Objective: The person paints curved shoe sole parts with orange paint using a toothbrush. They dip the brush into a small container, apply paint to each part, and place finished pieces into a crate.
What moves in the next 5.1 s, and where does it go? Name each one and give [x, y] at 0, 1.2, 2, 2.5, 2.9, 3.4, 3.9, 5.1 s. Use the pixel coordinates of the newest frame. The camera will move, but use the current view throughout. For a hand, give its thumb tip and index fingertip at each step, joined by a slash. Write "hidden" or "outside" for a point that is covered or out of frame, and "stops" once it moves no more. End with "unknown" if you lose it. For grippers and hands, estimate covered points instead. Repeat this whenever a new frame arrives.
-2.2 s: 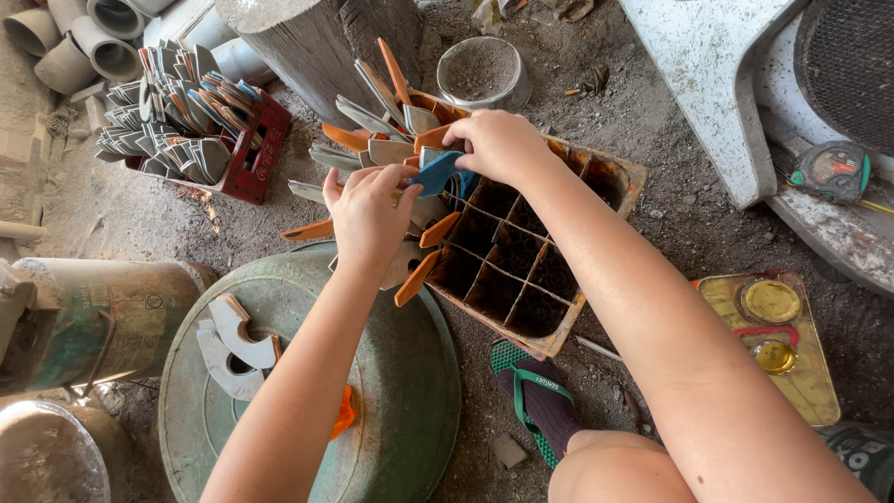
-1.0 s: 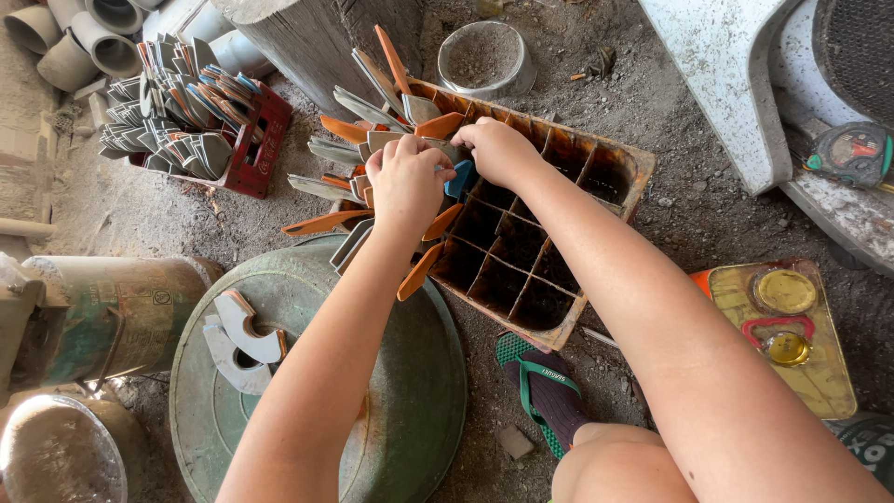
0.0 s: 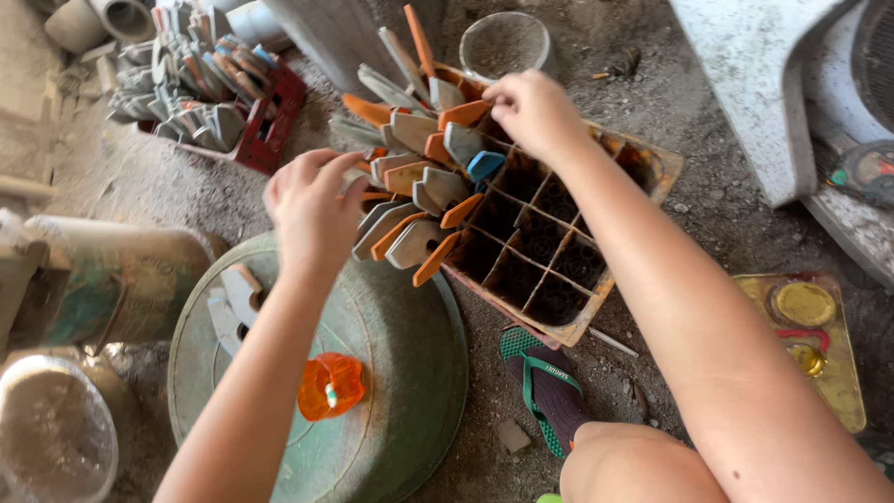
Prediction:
stack of grey curved sole pieces: hidden [256, 277] [249, 306] [177, 376] [246, 420] [308, 409] [262, 443] [154, 378]
light blue curved sole piece: hidden [273, 280] [268, 299] [188, 365] [251, 411] [326, 422] [296, 433] [310, 424]
left hand: [363, 185]/[355, 161] [244, 364]/[230, 353] [236, 390]/[226, 382] [190, 399]/[217, 374] [266, 438]/[270, 417] [309, 424]/[318, 411] [258, 456]/[264, 453] [143, 412]/[133, 385]
right hand: [494, 111]/[488, 101] [275, 319]/[294, 294] [284, 341]/[290, 316] [203, 402]/[212, 383] [270, 440]/[280, 426] [285, 441]/[321, 419] [273, 445]/[301, 412] [166, 385]/[191, 381]

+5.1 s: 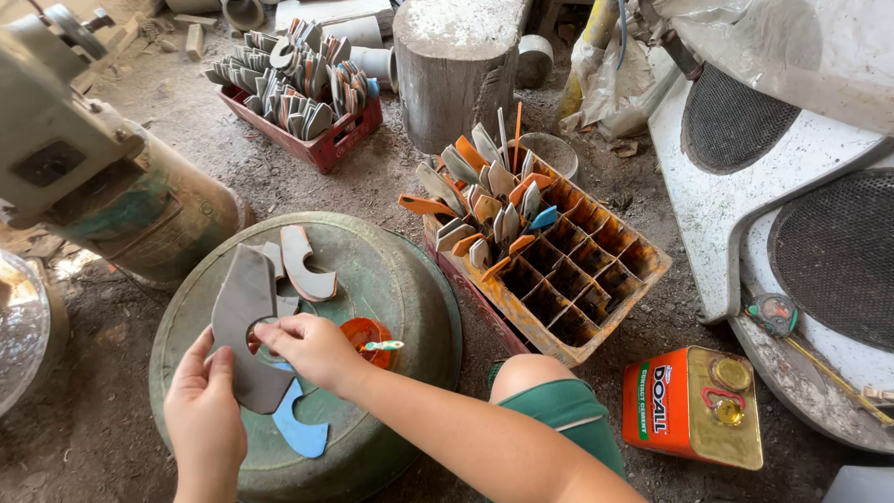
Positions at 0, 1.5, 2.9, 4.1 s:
stack of grey curved sole pieces: [242, 324] [223, 357] [197, 384] [271, 344]
left hand: [225, 350]/[217, 325] [217, 374]/[191, 327] [157, 374]/[134, 341] [224, 429]/[219, 391]
right hand: [260, 332]/[258, 340] [225, 406]/[236, 363] [240, 450]/[229, 417] [296, 319]/[281, 292]

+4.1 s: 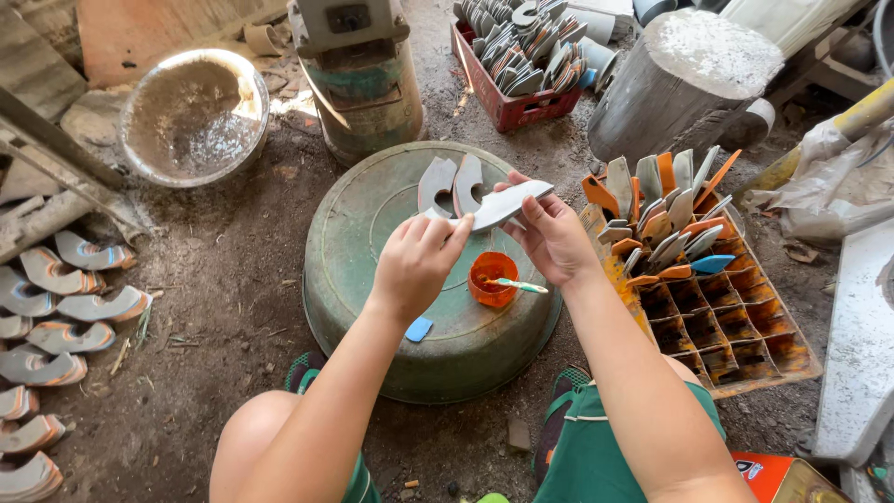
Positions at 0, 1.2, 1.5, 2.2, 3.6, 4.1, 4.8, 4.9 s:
stack of grey curved sole pieces: [506, 204] [436, 240] [439, 241] [413, 240] [447, 233] [431, 241] stops
green and white toothbrush: [517, 285] [509, 280] [505, 269] [540, 260] [533, 282] [531, 290] [535, 250] [533, 263]
left hand: [451, 243]/[469, 213] [429, 238]/[440, 250] [434, 239]/[446, 249] [404, 227]/[421, 244] [433, 229]/[454, 242] [416, 234]/[437, 245] stops
right hand: [531, 196]/[513, 175] [526, 290]/[530, 279] [527, 264]/[526, 266] [574, 255]/[567, 253] [551, 299]/[555, 290] [550, 307]/[555, 300] [557, 291]/[566, 279] [546, 300]/[554, 290]

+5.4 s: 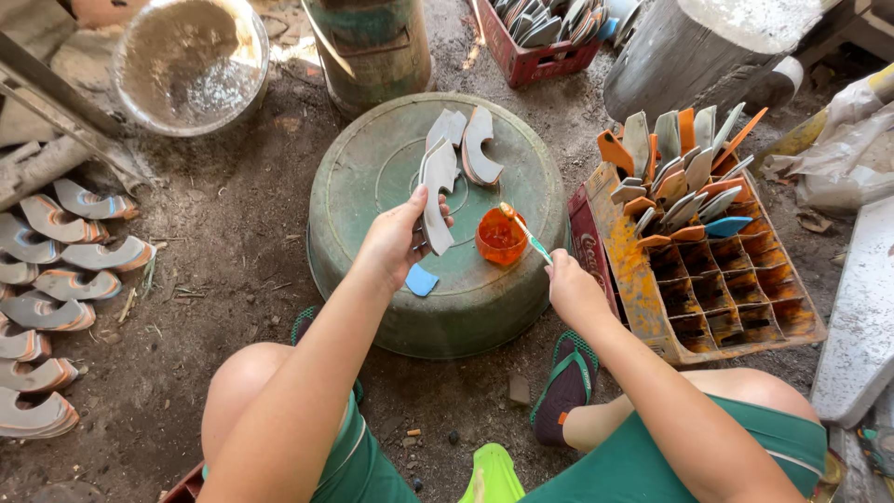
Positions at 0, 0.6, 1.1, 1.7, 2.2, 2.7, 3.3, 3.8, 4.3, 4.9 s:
green and white toothbrush: [532, 239] [552, 200] [547, 197] [533, 237] [540, 233] [537, 238] [550, 216] [536, 222] [547, 216] [541, 195]
left hand: [420, 186]/[441, 200] [421, 192]/[444, 204] [429, 194]/[451, 208] [431, 198]/[456, 211] [428, 197]/[453, 211] [428, 198]/[452, 211] [429, 196]/[455, 210] [432, 197]/[455, 212] [422, 196]/[451, 207] [412, 196]/[455, 196]
right hand: [546, 260]/[555, 254] [568, 237]/[569, 223] [573, 233]/[573, 216] [556, 257]/[548, 252] [567, 250]/[563, 240] [563, 252]/[559, 241] [578, 238]/[574, 225] [565, 246]/[558, 234] [575, 242]/[561, 234] [558, 239]/[556, 211]

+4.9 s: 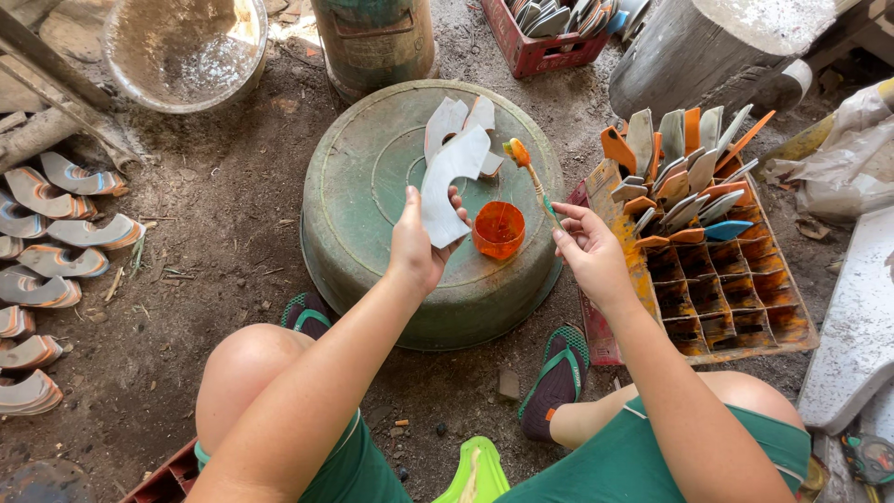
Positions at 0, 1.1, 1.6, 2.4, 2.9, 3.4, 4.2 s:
stack of grey curved sole pieces: [446, 182] [493, 207] [488, 206] [464, 194] [465, 192] [468, 197] [459, 190]
green and white toothbrush: [539, 190] [576, 185] [577, 176] [520, 203] [521, 198] [540, 190] [534, 189]
left hand: [409, 188]/[452, 189] [439, 199]/[499, 220] [450, 200]/[488, 224] [437, 193]/[472, 205] [433, 192]/[472, 205] [436, 189]/[477, 207] [429, 187]/[467, 200]
right hand: [555, 235]/[554, 207] [544, 225]/[551, 221] [558, 213]/[556, 208] [540, 226]/[540, 216] [540, 226]/[541, 214] [562, 213]/[562, 201] [555, 215]/[554, 197]

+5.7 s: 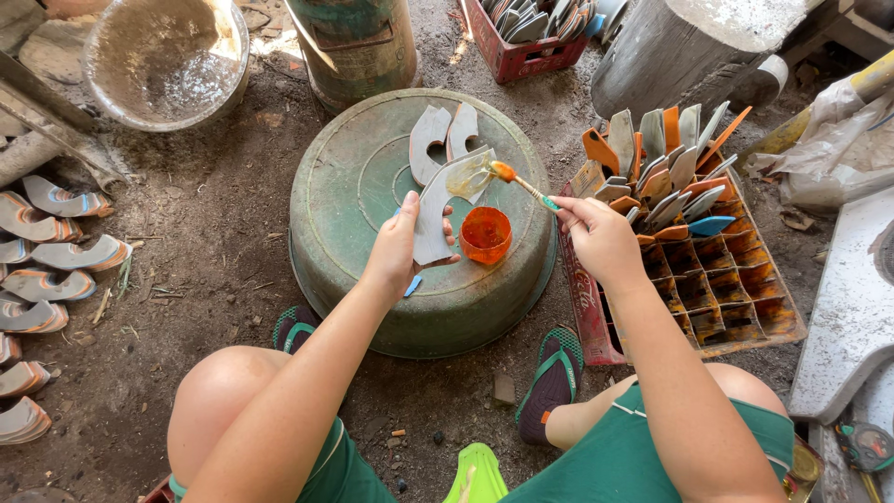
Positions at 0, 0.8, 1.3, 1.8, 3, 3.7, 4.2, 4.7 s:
stack of grey curved sole pieces: [439, 200] [437, 195] [431, 190] [437, 198] [430, 192] [430, 194] [425, 189] [421, 189]
green and white toothbrush: [535, 191] [475, 213] [480, 210] [478, 205] [480, 207] [513, 181] [471, 206] [493, 210]
left hand: [410, 192]/[449, 209] [408, 192]/[444, 205] [399, 190]/[438, 200] [406, 190]/[442, 209] [395, 183]/[429, 201] [398, 184]/[430, 204] [392, 182]/[423, 203] [387, 181]/[423, 201]
right hand: [563, 213]/[554, 198] [494, 243]/[489, 225] [498, 240]/[496, 222] [497, 234]/[494, 218] [501, 235]/[498, 215] [532, 214]/[524, 192] [488, 242]/[483, 220] [517, 223]/[499, 215]

